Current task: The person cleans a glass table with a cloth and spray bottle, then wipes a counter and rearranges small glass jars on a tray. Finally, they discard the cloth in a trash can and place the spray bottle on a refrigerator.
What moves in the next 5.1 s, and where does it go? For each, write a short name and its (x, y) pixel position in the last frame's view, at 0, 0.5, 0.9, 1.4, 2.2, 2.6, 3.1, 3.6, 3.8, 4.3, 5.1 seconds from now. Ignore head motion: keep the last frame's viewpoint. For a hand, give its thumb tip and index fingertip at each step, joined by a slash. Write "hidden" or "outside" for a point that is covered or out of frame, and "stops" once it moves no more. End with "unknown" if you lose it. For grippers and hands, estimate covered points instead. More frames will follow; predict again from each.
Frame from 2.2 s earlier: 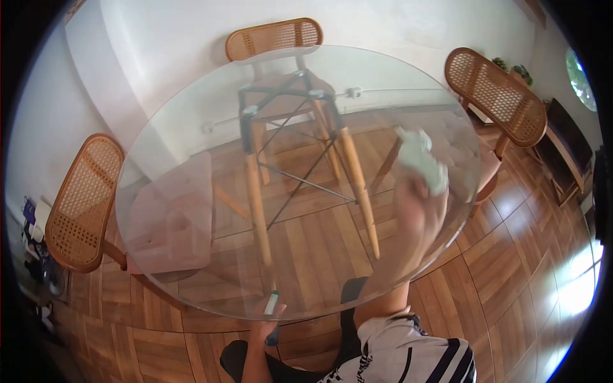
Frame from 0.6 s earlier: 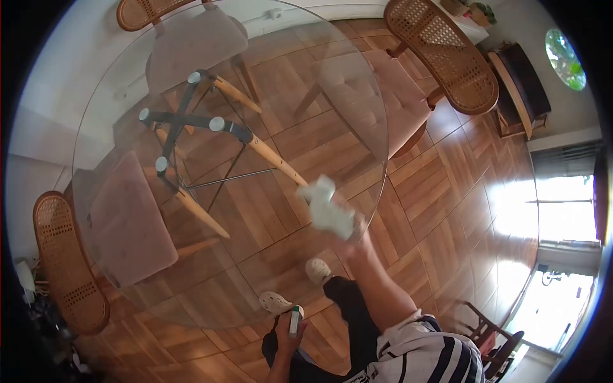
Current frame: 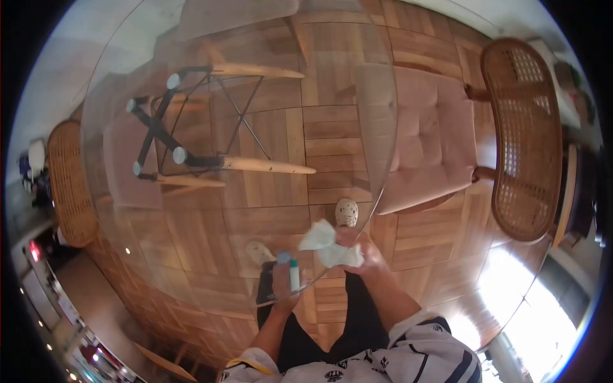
crumpled white cloth: (330, 246) (355, 238) (339, 251) (334, 245) (347, 234) (288, 209) (266, 123) (196, 92) (180, 120) (253, 108) (277, 202)
blue spray bottle with white and teal head: (291, 273) (314, 187) (302, 165) (297, 179) (306, 201) (297, 297) (324, 297) (356, 269) (358, 266) (361, 269) (350, 272)
left hand: (302, 272)/(293, 262) (330, 193)/(318, 182) (303, 155)/(302, 150) (304, 174)/(299, 169) (319, 204)/(308, 194) (308, 293)/(300, 286) (333, 289)/(322, 286) (369, 269)/(355, 258) (370, 266)/(358, 256) (373, 270)/(361, 262) (365, 274)/(351, 262)
right hand: (348, 232)/(328, 226) (360, 231)/(355, 231) (344, 245)/(340, 244) (339, 240)/(335, 239) (355, 230)/(344, 223) (305, 192)/(283, 188) (282, 107)/(264, 114) (206, 91)/(196, 100) (190, 112)/(182, 118) (268, 94)/(252, 98) (282, 197)/(265, 206)

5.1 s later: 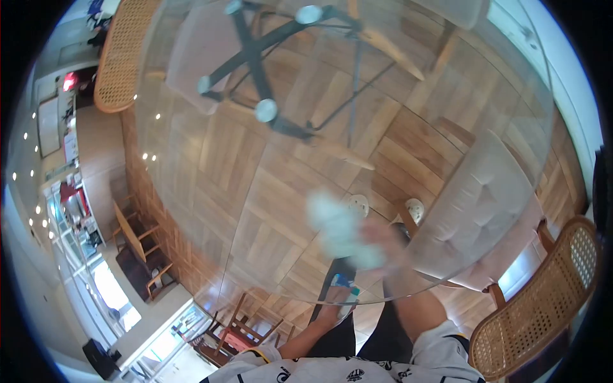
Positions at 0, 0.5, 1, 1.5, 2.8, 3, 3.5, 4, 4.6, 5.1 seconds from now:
crumpled white cloth: (341, 230) (293, 220) (487, 205) (542, 131) (137, 356) (114, 323) (60, 238) (43, 167) (44, 87) hidden
blue spray bottle with white and teal head: (346, 294) (342, 295) (345, 296) (355, 308) (157, 371) (129, 341) (73, 256) (47, 184) (39, 105) hidden
left hand: (355, 303)/(353, 289) (350, 304)/(346, 290) (355, 299)/(353, 289) (363, 311)/(361, 298) (148, 366)/(142, 357) (121, 334)/(116, 324) (68, 254)/(68, 243) (44, 180)/(45, 168) (37, 103)/(41, 93) unknown
right hand: (350, 231)/(327, 222) (296, 235)/(287, 232) (461, 250)/(441, 234) (547, 154)/(542, 141) (142, 362)/(140, 355) (116, 329)/(113, 319) (60, 237)/(61, 234) (41, 167)/(43, 161) (43, 85)/(46, 80) unknown

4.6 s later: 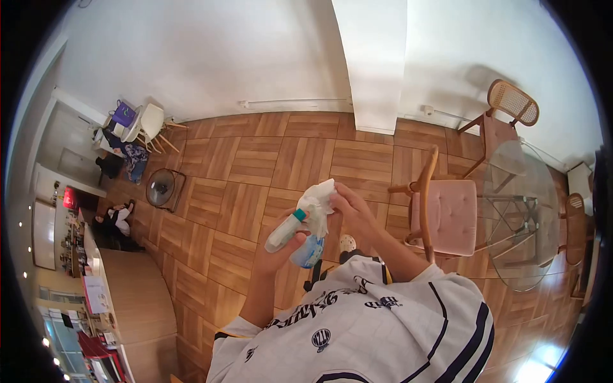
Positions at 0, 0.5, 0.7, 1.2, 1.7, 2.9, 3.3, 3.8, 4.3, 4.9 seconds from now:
crumpled white cloth: (317, 203) (349, 103) (371, 84) (425, 74) (475, 126) (467, 174) (473, 180) (475, 167) stops
blue spray bottle with white and teal head: (300, 241) (331, 112) (352, 81) (412, 61) (484, 84) (507, 159) (509, 162) (505, 161) stops
left hand: (302, 234)/(304, 214) (326, 99)/(337, 95) (356, 77)/(367, 78) (418, 67)/(422, 65) (487, 87)/(487, 90) (508, 163)/(510, 164) (511, 164)/(513, 165) (508, 162)/(510, 163) (508, 165)/(509, 165) (504, 166)/(505, 166)
right hand: (328, 196)/(321, 188) (359, 100)/(352, 101) (377, 82)/(369, 83) (426, 71)/(425, 75) (478, 129)/(478, 129) (469, 175)/(469, 176) (475, 181)/(475, 182) (477, 168)/(478, 169) stops

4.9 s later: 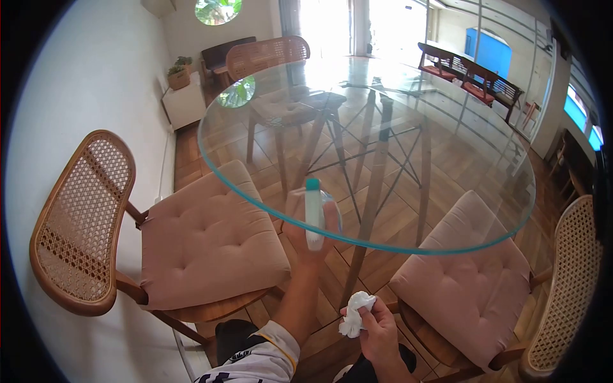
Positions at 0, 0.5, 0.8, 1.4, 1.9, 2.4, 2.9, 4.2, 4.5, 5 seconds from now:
crumpled white cloth: (356, 314) (396, 304) (423, 259) (444, 189) (380, 143) (394, 154) (387, 135) (305, 155) (337, 141) (273, 133)
blue spray bottle with white and teal head: (317, 214) (382, 248) (374, 248) (317, 332) (324, 329) (325, 325) (325, 327) (330, 347) (279, 341) (198, 145)
left hand: (328, 200)/(322, 196) (407, 240)/(398, 225) (394, 248)/(390, 234) (338, 333)/(334, 322) (343, 335)/(342, 324) (346, 330)/(343, 318) (347, 330)/(343, 320) (336, 358)/(343, 344) (290, 364)/(310, 347) (181, 96)/(185, 100)
right hand: (363, 306)/(358, 299) (406, 298)/(403, 289) (430, 255)/(426, 243) (465, 200)/(452, 177) (389, 164)/(392, 151) (401, 149)/(394, 139) (440, 139)/(432, 131) (333, 177)/(331, 160) (322, 161)/(327, 149) (300, 137)/(293, 126)

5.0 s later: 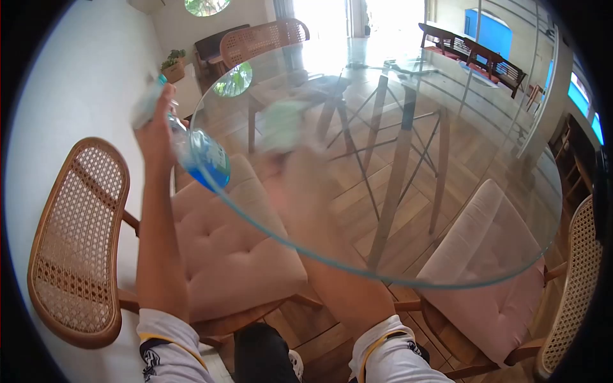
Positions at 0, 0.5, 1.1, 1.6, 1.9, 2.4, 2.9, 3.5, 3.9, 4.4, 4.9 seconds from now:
crumpled white cloth: (283, 126) (287, 103) (238, 120) (270, 90) (263, 79) (242, 77) (249, 73) (270, 71) (274, 56) (231, 82) (210, 112)
blue spray bottle with white and teal head: (192, 146) (213, 154) (209, 150) (211, 151) (204, 145) (201, 141) (202, 137) (208, 137) (212, 141) (201, 137) (189, 127)
left hand: (166, 90)/(172, 94) (203, 124)/(202, 123) (194, 119)/(194, 120) (199, 120)/(197, 119) (195, 115)/(195, 116) (193, 112)/(194, 115) (194, 110)/(196, 113) (201, 110)/(202, 114) (203, 115)/(202, 116) (192, 111)/(193, 113) (196, 110)/(194, 110)
right hand: (318, 130)/(308, 116) (311, 104)/(300, 99) (257, 109)/(247, 108) (290, 83)/(284, 82) (275, 82)/(267, 78) (258, 72)/(253, 70) (258, 71)/(253, 69) (278, 67)/(273, 67) (273, 57)/(276, 54) (243, 77)/(236, 76) (230, 99)/(220, 97)

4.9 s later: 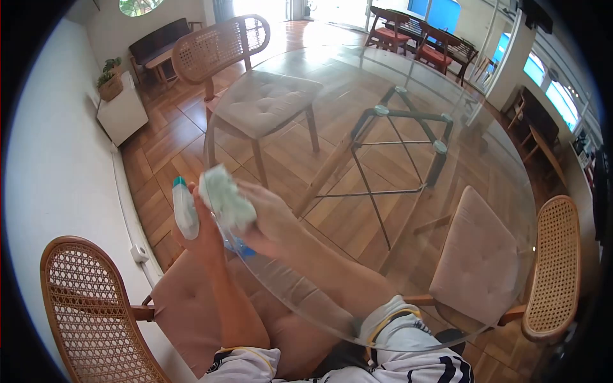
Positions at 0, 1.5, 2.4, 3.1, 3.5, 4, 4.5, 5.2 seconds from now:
crumpled white cloth: (226, 198) (326, 347) (191, 163) (221, 124) (202, 177) (199, 126) (391, 382) (260, 157)
blue spray bottle with white and teal head: (192, 213) (224, 232) (184, 217) (182, 218) (182, 217) (182, 217) (190, 214) (185, 215)
left hand: (196, 189)/(187, 182) (200, 190)/(194, 186) (183, 192)/(183, 193) (181, 193)/(181, 193) (182, 192)/(182, 193) (183, 190)/(183, 191) (192, 189)/(191, 190) (187, 189)/(186, 190)
right hand: (250, 176)/(234, 172) (338, 347)/(325, 342) (207, 160)/(198, 156) (232, 120)/(235, 117) (220, 172)/(213, 168) (208, 122)/(215, 119) outside (271, 155)/(258, 145)

